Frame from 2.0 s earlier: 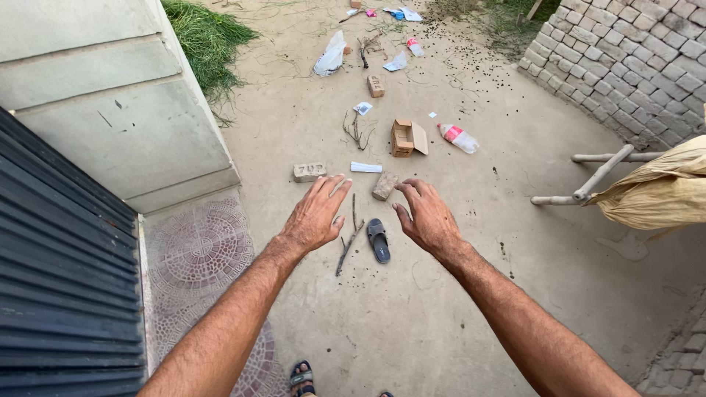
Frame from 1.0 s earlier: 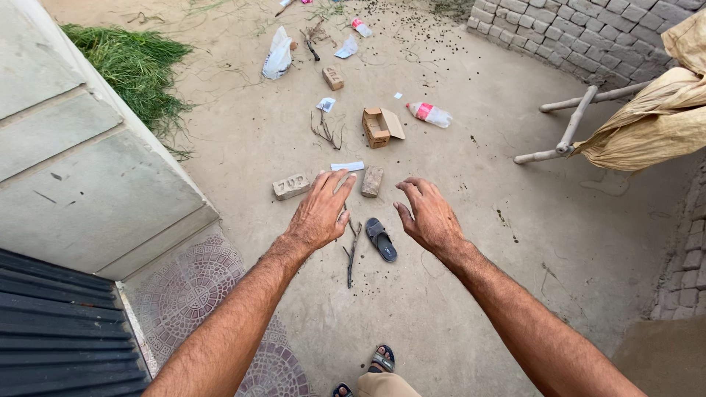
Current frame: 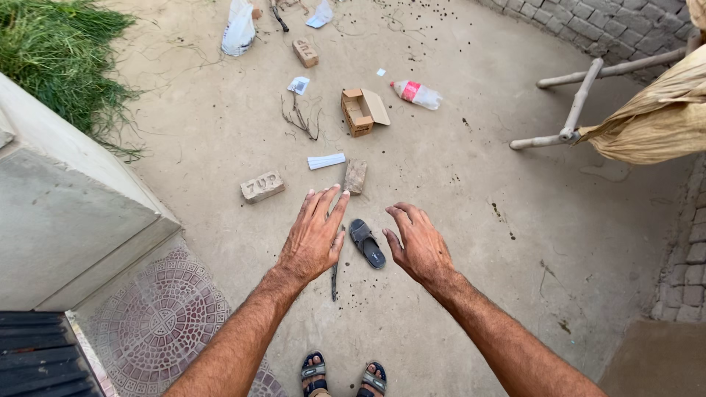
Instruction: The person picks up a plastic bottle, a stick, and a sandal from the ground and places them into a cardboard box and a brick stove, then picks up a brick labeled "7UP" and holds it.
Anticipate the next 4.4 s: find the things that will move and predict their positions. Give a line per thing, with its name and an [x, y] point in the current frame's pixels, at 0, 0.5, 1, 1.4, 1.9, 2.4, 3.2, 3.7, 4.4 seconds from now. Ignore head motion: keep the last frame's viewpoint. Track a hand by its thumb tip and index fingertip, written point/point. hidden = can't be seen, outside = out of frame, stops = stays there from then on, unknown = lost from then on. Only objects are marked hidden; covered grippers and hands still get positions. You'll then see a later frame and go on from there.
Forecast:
forked wooden stick: [334, 273] [334, 273] [334, 273] [334, 273] [334, 273] [341, 257] [346, 255] [350, 238] [364, 216]
left hand: [341, 233]/[345, 193] [329, 224]/[332, 189] [325, 231]/[331, 205] [326, 246]/[333, 223] [328, 264]/[334, 246] [321, 267]/[328, 252] [324, 261]/[331, 246] [321, 237]/[337, 221] [325, 210]/[339, 202]
right hand: [387, 233]/[390, 210] [368, 232]/[374, 211] [361, 241]/[367, 225] [354, 250]/[360, 236] [345, 267]/[348, 253] [335, 272]/[338, 262] [348, 264]/[347, 262] [365, 248]/[358, 244] [393, 221]/[378, 221]

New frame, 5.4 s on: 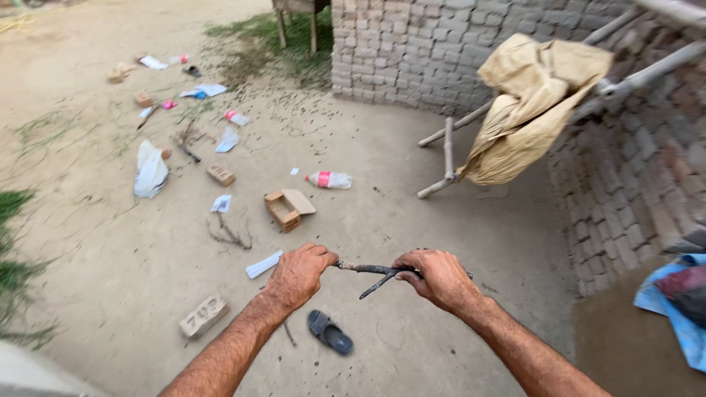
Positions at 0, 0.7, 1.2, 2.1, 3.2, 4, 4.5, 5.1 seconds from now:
forked wooden stick: [373, 269] [427, 297] [498, 368] outside outside outside outside outside
left hand: [312, 270]/[334, 261] [377, 270]/[399, 269] [443, 306]/[466, 313] outside outside outside outside outside
right hand: [397, 278]/[397, 268] [464, 317]/[469, 302] outside/[548, 392] outside outside outside outside outside

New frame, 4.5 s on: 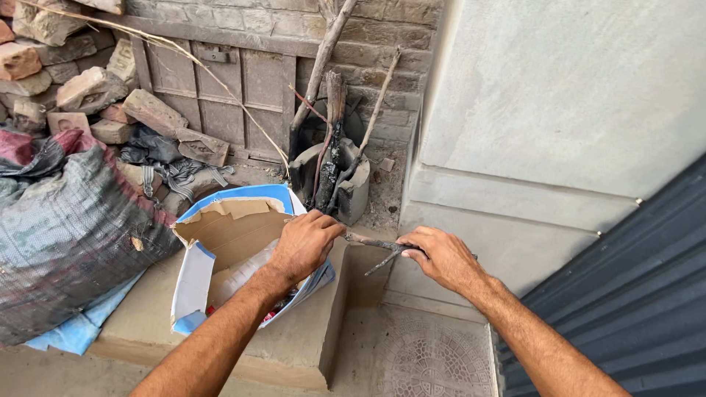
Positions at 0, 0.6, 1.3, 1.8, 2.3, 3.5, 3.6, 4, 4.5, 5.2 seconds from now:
forked wooden stick: [375, 243] [366, 194] [332, 171] [313, 162] [322, 140] [316, 126] [316, 126] [308, 125] [313, 139] [312, 145]
left hand: [330, 240]/[342, 230] [326, 201]/[332, 189] [302, 179]/[311, 168] [295, 173]/[302, 165] [308, 160]/[317, 153] [294, 131]/[301, 118] [296, 133]/[303, 119] [297, 146]/[305, 132] [302, 164]/[312, 149] [298, 166]/[305, 150]
right hand: [404, 254]/[401, 243] [391, 209]/[388, 202] [360, 189]/[362, 185] [331, 180]/[332, 172] [329, 165]/[328, 155] [314, 144]/[318, 141] [314, 145]/[318, 142] [308, 154]/[313, 150] [311, 169]/[316, 167] [314, 163]/[319, 163]

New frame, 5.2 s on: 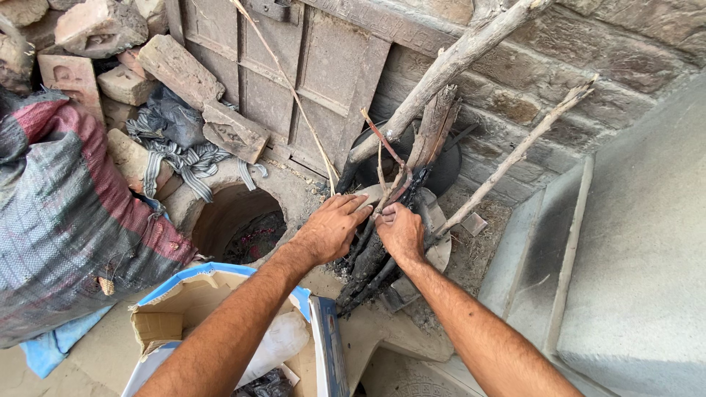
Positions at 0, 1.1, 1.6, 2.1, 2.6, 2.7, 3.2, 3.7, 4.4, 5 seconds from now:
forked wooden stick: [377, 212] [447, 189] hidden hidden hidden hidden hidden hidden hidden hidden
left hand: [349, 229]/[368, 206] [155, 275]/[152, 224] outside outside outside outside outside unknown
right hand: [377, 218]/[384, 216] [208, 231]/[217, 180] outside outside outside outside outside outside unknown

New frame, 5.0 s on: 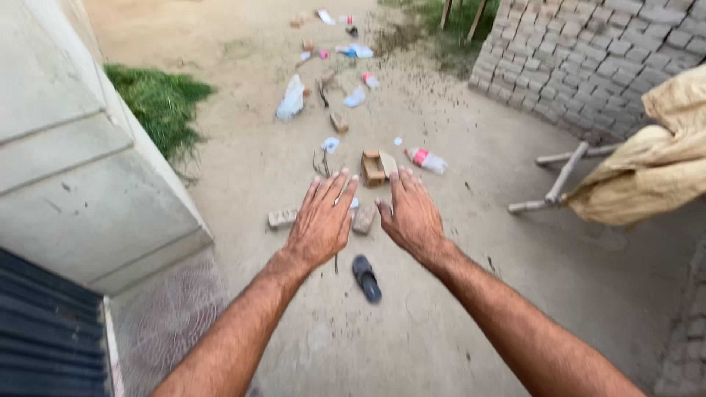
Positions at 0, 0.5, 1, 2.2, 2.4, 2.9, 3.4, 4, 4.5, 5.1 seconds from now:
black slide sandal: [366, 279] [366, 279] [366, 279] [366, 279] [366, 279] [366, 279] [366, 279] [366, 279] [358, 266] [359, 264]
left hand: [349, 215]/[352, 182] [320, 200]/[321, 166] [309, 184]/[311, 152] [313, 212]/[313, 185] [317, 218]/[316, 192] [332, 244]/[331, 222] [338, 264]/[338, 244] [338, 277]/[338, 260] stops
right hand: [379, 203]/[396, 171] [361, 192]/[378, 164] [348, 179]/[366, 157] [354, 217]/[368, 200] [356, 227]/[370, 210] [366, 249]/[376, 234] [362, 271]/[368, 260] [354, 281]/[358, 271] [355, 276]/[361, 271] [363, 272]/[365, 271]

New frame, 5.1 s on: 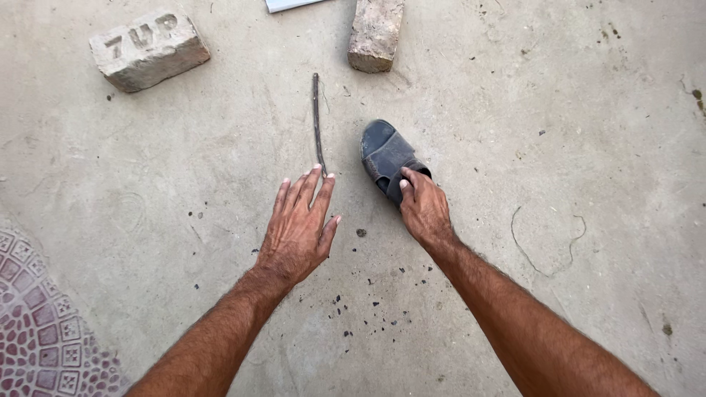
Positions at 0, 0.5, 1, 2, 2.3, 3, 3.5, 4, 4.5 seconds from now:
left hand: [335, 218]/[328, 176] [344, 163]/[339, 121] outside/[341, 8] unknown
right hand: [405, 182]/[405, 173] [419, 175]/[410, 152] [675, 57]/outside unknown

